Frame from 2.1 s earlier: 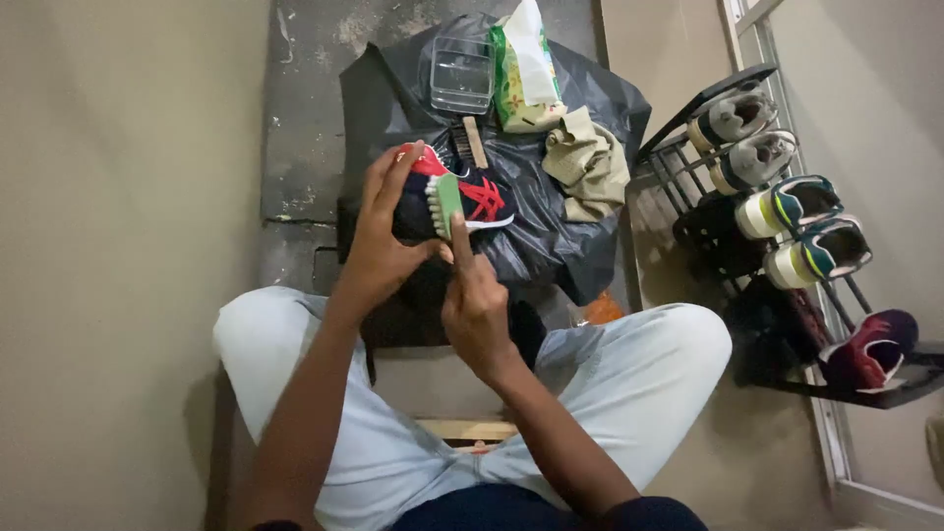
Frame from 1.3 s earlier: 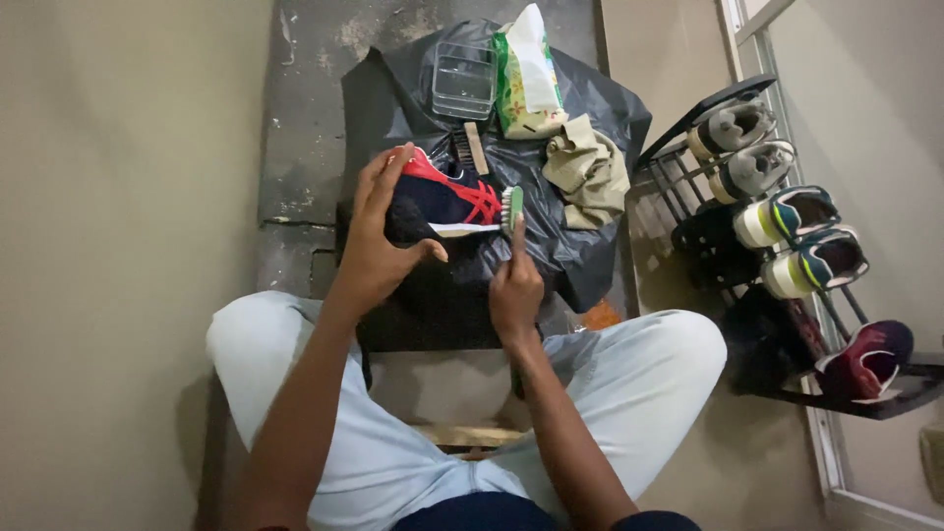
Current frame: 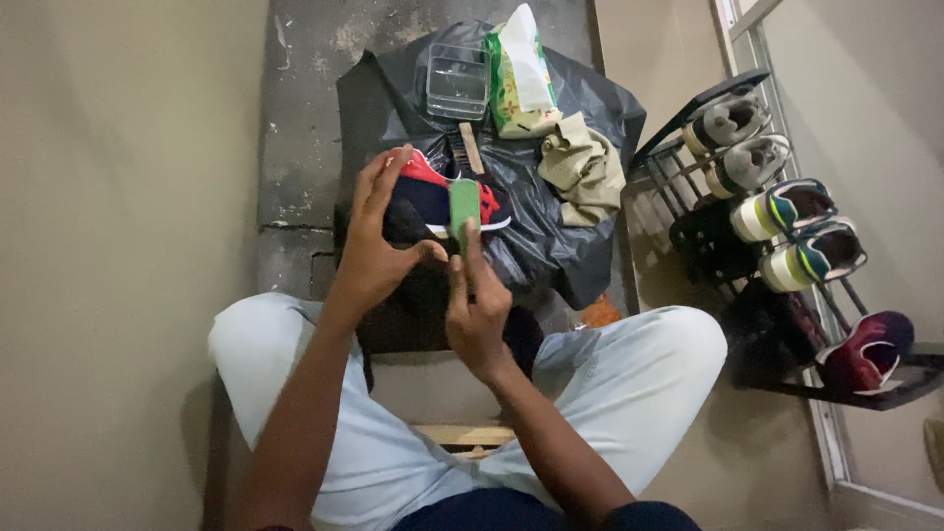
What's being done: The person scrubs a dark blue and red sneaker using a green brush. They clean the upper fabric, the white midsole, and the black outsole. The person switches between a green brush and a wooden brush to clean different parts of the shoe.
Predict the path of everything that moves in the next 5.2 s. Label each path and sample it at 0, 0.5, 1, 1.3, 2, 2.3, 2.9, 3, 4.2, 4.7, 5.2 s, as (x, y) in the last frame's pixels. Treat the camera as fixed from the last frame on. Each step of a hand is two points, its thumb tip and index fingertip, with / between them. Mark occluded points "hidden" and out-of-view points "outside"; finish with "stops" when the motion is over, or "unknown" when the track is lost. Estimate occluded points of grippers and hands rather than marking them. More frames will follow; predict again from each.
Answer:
dark blue and red sneaker: (438, 201) (438, 199) (443, 201) (448, 196) (454, 195) stops
green scrub brush: (465, 212) (468, 209) (478, 215) (489, 215) (501, 204) (489, 215) (502, 206) (516, 201) (486, 213) stops
left hand: (453, 247)/(407, 149) (456, 251)/(411, 151) (457, 250)/(410, 149) (457, 251)/(408, 150) (465, 251)/(415, 151) (479, 254)/(433, 153) (469, 246)/(419, 149) (468, 243)/(418, 149) (469, 246)/(422, 151) stops
right hand: (456, 258)/(470, 219) (467, 254)/(479, 205) (470, 261)/(482, 217) (482, 252)/(489, 216) (495, 246)/(503, 201) (489, 258)/(494, 211) (497, 246)/(508, 203) (507, 234)/(520, 194) (483, 256)/(490, 207) (479, 266)/(483, 217) (483, 266)/(488, 220)

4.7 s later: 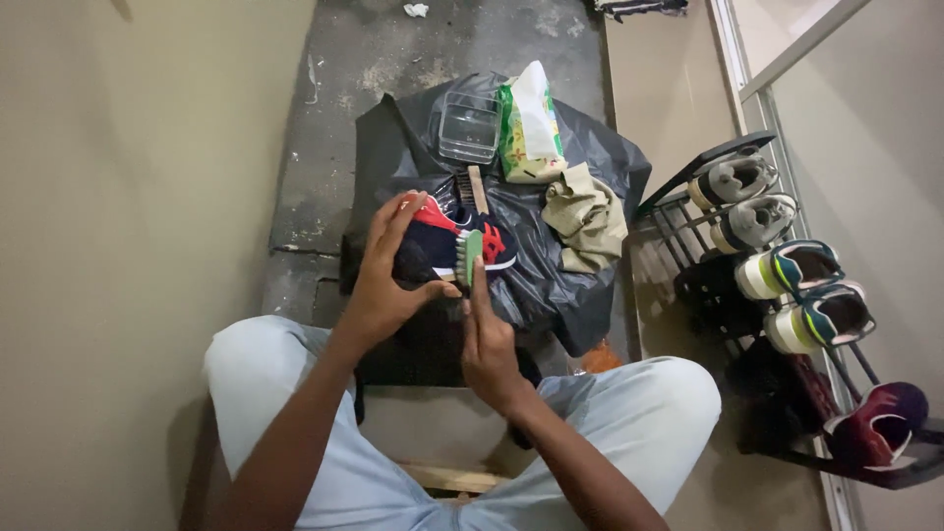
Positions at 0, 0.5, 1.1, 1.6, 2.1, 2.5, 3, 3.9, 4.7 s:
dark blue and red sneaker: (445, 243) (449, 242) (444, 238) (437, 232) (432, 233) (421, 224) (408, 222) (412, 221) (422, 220)
green scrub brush: (470, 260) (478, 260) (511, 247) (505, 246) (520, 178) (486, 125) (472, 127) (532, 194) (510, 262)
left hand: (461, 292)/(422, 197) (461, 288)/(422, 195) (454, 280)/(409, 190) (445, 264)/(397, 183) (438, 259)/(390, 181) (425, 250)/(379, 174) (417, 247)/(372, 174) stops
right hand: (468, 308)/(474, 261) (474, 308)/(481, 263) (501, 284)/(510, 247) (498, 289)/(508, 249) (513, 215)/(521, 176) (490, 141)/(482, 131) (475, 145)/(475, 119) (529, 216)/(540, 191) (514, 287)/(517, 258)

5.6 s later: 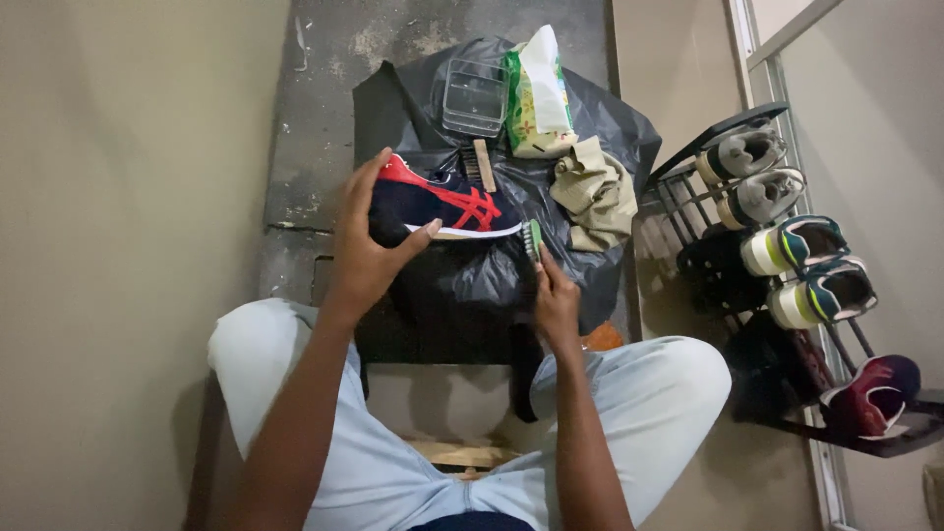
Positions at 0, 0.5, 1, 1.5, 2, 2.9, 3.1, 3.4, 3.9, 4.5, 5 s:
green scrub brush: (533, 243) (533, 238) (535, 240) (531, 241) (520, 247) (538, 242) (493, 245) (535, 238) (539, 232) (523, 229) (534, 218)
right hand: (539, 266)/(540, 240) (541, 262)/(540, 236) (541, 266)/(542, 239) (538, 269)/(537, 239) (526, 286)/(528, 252) (538, 282)/(541, 249) (500, 288)/(498, 254) (539, 274)/(544, 243) (540, 266)/(544, 239) (524, 265)/(527, 232) (538, 257)/(541, 224)

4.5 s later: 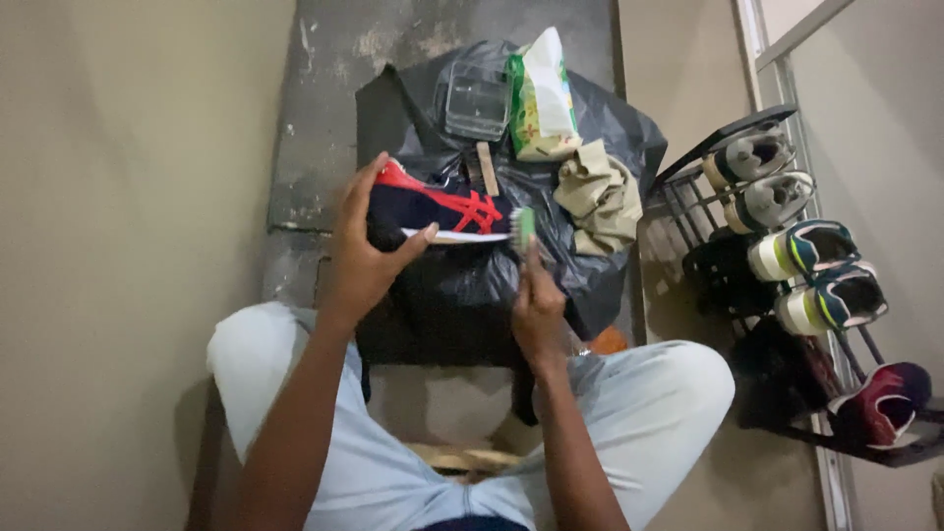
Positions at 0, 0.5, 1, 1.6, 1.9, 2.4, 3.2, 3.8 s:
right hand: (525, 269)/(528, 236) (539, 261)/(542, 228) (533, 262)/(537, 230) (510, 267)/(513, 235) (536, 255)/(539, 222) (538, 254)/(538, 222) (514, 268)/(517, 234) (521, 262)/(527, 226)

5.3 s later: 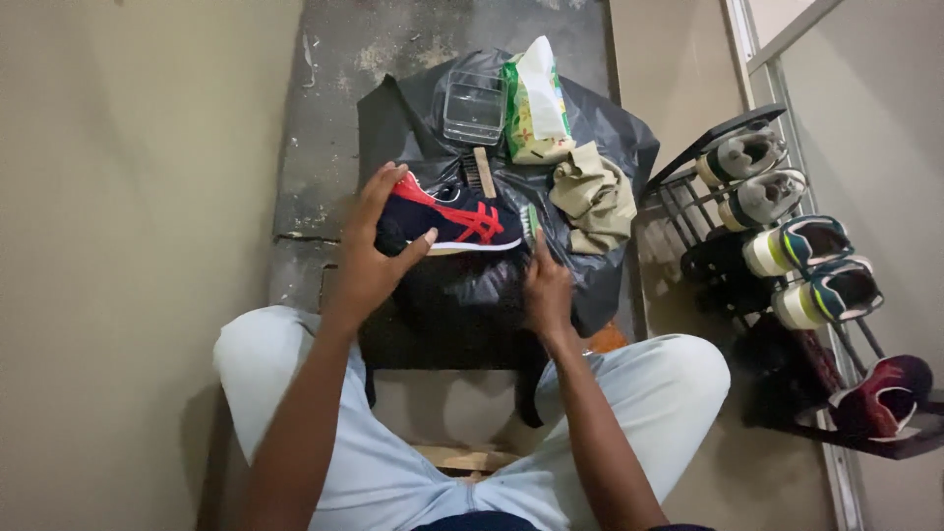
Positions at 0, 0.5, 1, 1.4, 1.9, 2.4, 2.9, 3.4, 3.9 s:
dark blue and red sneaker: (448, 218) (452, 221) (449, 222) (445, 231) (473, 212) (494, 236) stops
green scrub brush: (531, 226) (532, 228) (527, 226) (520, 233) (536, 228) (579, 223) (550, 217) (505, 204) (520, 192)
left hand: (435, 234)/(404, 168) (438, 239)/(411, 172) (438, 241)/(413, 172) (432, 260)/(402, 175) (455, 266)/(420, 221) (467, 296)/(443, 272) (465, 270)/(474, 221) (462, 239)/(467, 226) (467, 238)/(469, 230)
right hand: (537, 262)/(538, 228) (538, 262)/(539, 228) (531, 265)/(534, 227) (527, 279)/(525, 241) (538, 269)/(542, 236) (573, 260)/(585, 230) (555, 254)/(560, 218) (540, 233)/(513, 207) (547, 224)/(524, 192)

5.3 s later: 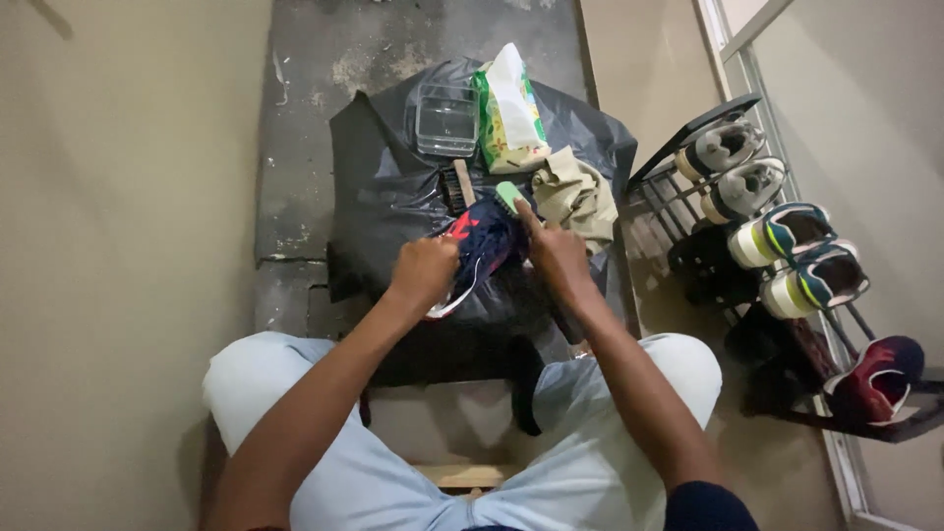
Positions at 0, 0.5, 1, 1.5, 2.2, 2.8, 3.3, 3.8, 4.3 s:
dark blue and red sneaker: (479, 251) (480, 244) (479, 245) (478, 245) (478, 245) (482, 239) (472, 242) (467, 244) (462, 239)
green scrub brush: (512, 201) (532, 189) (516, 196) (512, 195) (516, 203) (532, 203) (504, 235) (496, 247) (463, 275)
left hand: (449, 250)/(446, 252) (444, 249)/(443, 249) (444, 245)/(445, 251) (443, 244)/(443, 248) (443, 246)/(442, 248) (438, 249)/(439, 248) (434, 253)/(432, 249) (437, 249)/(434, 250) (426, 243)/(429, 239)
right hand: (535, 239)/(514, 200) (537, 234)/(533, 188) (532, 238)/(520, 196) (531, 238)/(516, 197) (538, 240)/(525, 204) (555, 248)/(536, 208) (529, 276)/(503, 246) (514, 289)/(495, 259) (492, 309)/(470, 285)

